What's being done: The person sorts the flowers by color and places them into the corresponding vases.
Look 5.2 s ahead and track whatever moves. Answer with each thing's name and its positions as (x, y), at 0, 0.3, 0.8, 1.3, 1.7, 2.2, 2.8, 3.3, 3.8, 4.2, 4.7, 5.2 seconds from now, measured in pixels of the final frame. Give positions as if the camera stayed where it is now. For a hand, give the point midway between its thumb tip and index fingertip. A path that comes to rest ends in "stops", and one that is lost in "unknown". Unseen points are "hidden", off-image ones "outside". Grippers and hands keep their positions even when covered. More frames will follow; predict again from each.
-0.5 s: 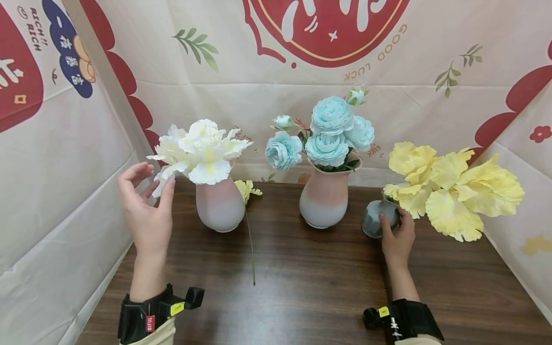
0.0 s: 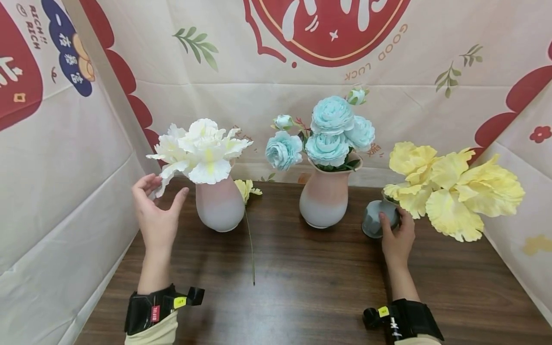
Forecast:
left hand: (179, 181) (191, 186) (211, 190) (215, 188) stops
right hand: (398, 210) (398, 210) (398, 210) (397, 210) (397, 209) (399, 209) (389, 227) (307, 233) (274, 240) (263, 248) (265, 252) (269, 253)

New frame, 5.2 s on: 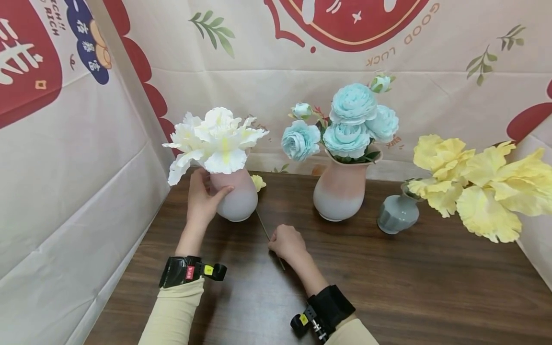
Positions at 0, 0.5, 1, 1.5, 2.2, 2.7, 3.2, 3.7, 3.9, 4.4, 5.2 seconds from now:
yellow flower with long stem: (258, 183) (260, 185) (268, 176) (279, 165) (287, 166) (284, 177) (304, 189) (346, 194) (361, 196) (417, 180) (483, 142)
right hand: (281, 247) (289, 244) (300, 240) (308, 237) (317, 238) (317, 245) (329, 241) (346, 236) (353, 235) (384, 222) (441, 180)

